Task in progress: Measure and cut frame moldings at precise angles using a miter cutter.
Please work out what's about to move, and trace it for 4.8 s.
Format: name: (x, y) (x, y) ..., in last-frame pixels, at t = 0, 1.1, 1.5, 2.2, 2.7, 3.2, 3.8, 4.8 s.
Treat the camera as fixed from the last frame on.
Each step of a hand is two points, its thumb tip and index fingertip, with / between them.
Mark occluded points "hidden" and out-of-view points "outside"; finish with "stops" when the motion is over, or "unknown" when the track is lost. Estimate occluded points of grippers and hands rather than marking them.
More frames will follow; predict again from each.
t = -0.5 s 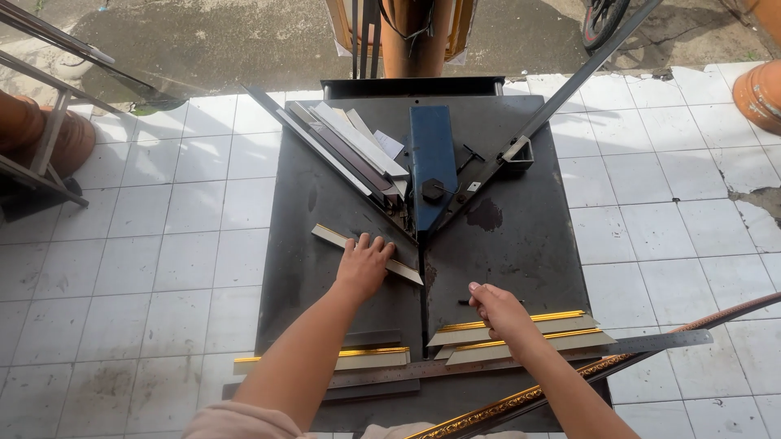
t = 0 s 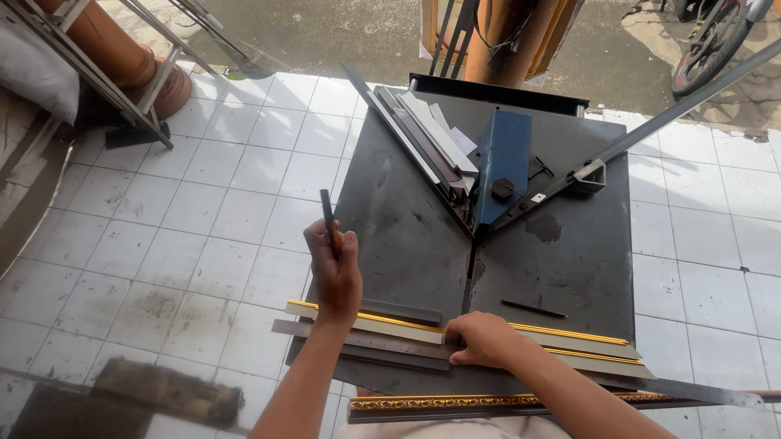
dark mitered molding piece: (330, 222) (334, 308) (367, 279) (367, 284) (363, 280) stops
long steel ruler: (506, 362) (480, 335) (495, 302) (496, 336) (487, 335) (472, 331) (475, 334) (478, 336)
black pencil: (533, 309) (533, 309) (530, 308) (525, 307) (510, 263) (453, 302) (458, 303) (460, 305)
left hand: (345, 238)/(343, 236) (281, 293)/(308, 286) (302, 265)/(334, 253) (313, 274)/(338, 269) (310, 278)/(339, 268) (314, 270)/(339, 258) stops
right hand: (452, 363)/(449, 343) (450, 323)/(469, 338) (492, 297)/(508, 314) (527, 304)/(527, 303) (496, 275)/(500, 275) (418, 311)/(422, 309) (421, 313)/(425, 311) (423, 317)/(427, 313)

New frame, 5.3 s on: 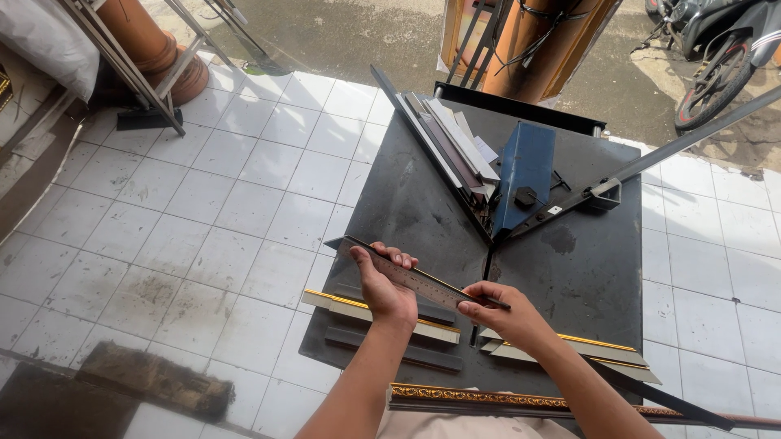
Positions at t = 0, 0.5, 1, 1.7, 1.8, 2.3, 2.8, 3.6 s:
dark mitered molding piece: (400, 265) (399, 266) (400, 266) (401, 266) (401, 266) (401, 266) (401, 268) (383, 278)
black pencil: (488, 302) (506, 263) (504, 277) (503, 279) (502, 279) (503, 282) (502, 282) (533, 337)
left hand: (350, 256)/(381, 250) (346, 253)/(375, 250) (350, 250)/(378, 250) (352, 249)/(380, 251) (352, 249)/(381, 251) (352, 251)/(380, 251) (353, 251)/(381, 252) (319, 264)/(348, 261)
right hand: (459, 304)/(460, 299) (493, 263)/(476, 260) (472, 284)/(473, 282) (470, 285)/(471, 282) (470, 285)/(471, 283) (470, 287)/(471, 285) (470, 287)/(470, 286) (508, 338)/(512, 349)

